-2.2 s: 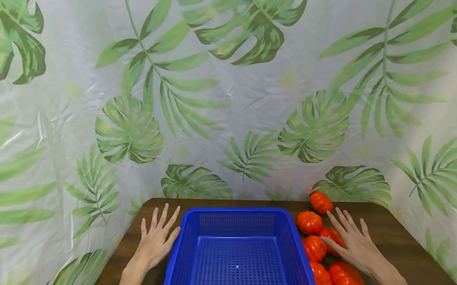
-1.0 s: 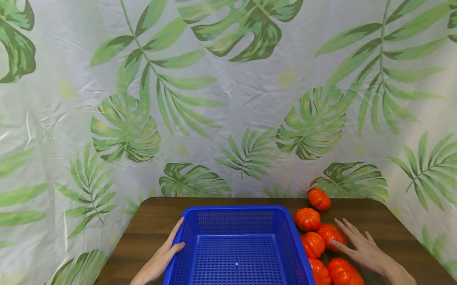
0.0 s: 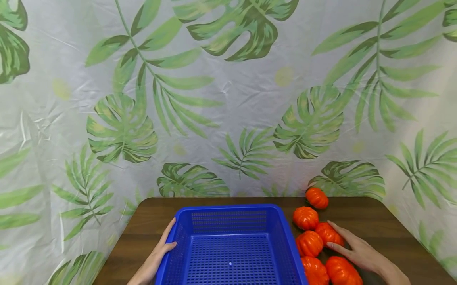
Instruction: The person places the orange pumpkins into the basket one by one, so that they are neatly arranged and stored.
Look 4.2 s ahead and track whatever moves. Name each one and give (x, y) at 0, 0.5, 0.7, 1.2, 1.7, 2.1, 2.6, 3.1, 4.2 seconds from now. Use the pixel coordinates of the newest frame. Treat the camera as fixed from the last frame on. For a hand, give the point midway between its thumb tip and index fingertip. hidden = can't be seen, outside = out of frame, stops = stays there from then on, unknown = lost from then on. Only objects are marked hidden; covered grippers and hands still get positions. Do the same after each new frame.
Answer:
small orange pumpkin: (328, 235) (332, 234) (334, 230) (328, 219) (310, 216) (299, 213) (280, 212) (263, 216) (241, 224)
right hand: (330, 233) (332, 231) (333, 227) (328, 216) (312, 212) (301, 209) (285, 209) (267, 212) (241, 218)

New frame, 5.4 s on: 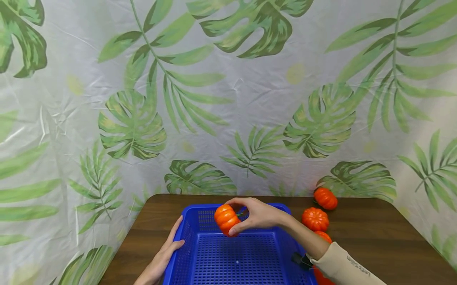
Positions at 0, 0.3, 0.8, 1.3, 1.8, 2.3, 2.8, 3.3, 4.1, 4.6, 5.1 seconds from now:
small orange pumpkin: (228, 220) (223, 225) (215, 228) (210, 235) (209, 237) stops
right hand: (229, 218) (224, 221) (217, 225) (214, 230) (212, 234) (211, 236) (212, 234) (211, 233) (213, 218) (233, 200) (276, 188)

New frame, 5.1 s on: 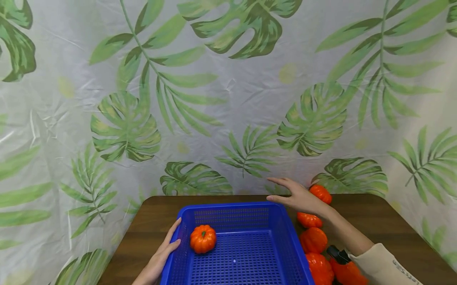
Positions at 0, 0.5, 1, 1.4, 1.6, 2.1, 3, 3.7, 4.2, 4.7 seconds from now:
small orange pumpkin: (321, 194) (321, 194) (321, 194) (319, 193) (318, 193) (321, 194) (315, 186) (292, 187) (269, 196) (244, 201)
right hand: (270, 187) (305, 184) (314, 190) (317, 194) (316, 194) (320, 192) (315, 182) (297, 185) (272, 192) (249, 197)

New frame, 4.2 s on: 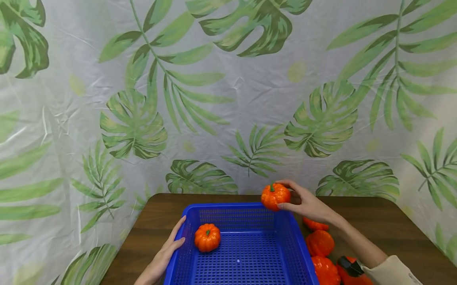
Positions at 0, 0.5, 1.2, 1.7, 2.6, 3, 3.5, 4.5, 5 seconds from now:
small orange pumpkin: (276, 197) (250, 201) (230, 210) (226, 225) (233, 237) stops
right hand: (279, 193) (255, 197) (234, 206) (231, 221) (240, 234) (239, 233) (238, 218) (295, 191) (315, 201)

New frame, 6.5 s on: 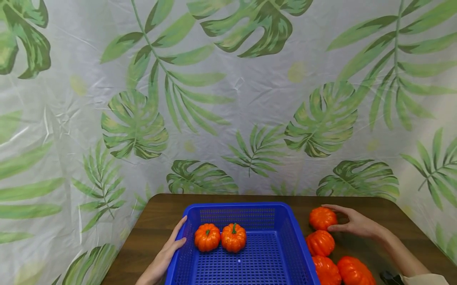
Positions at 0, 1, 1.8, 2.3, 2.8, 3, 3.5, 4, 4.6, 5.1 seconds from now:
small orange pumpkin: (323, 219) (336, 227) (340, 228) (341, 230) (343, 230) (344, 232) (345, 233) (346, 229) (325, 210) (287, 217)
right hand: (326, 215) (336, 222) (338, 221) (340, 223) (342, 224) (341, 225) (344, 227) (346, 222) (325, 204) (290, 213)

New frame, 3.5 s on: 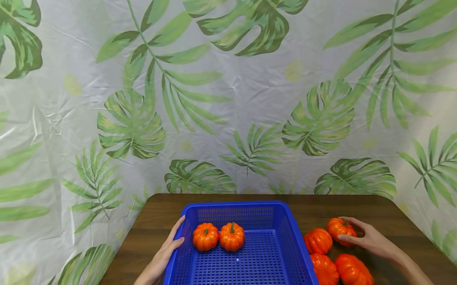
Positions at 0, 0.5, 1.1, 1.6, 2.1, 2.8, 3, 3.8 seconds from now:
small orange pumpkin: (342, 231) (343, 226) (322, 208) (285, 215) (268, 226) (259, 235) stops
right hand: (342, 225) (343, 220) (323, 202) (288, 211) (269, 222) (260, 233) stops

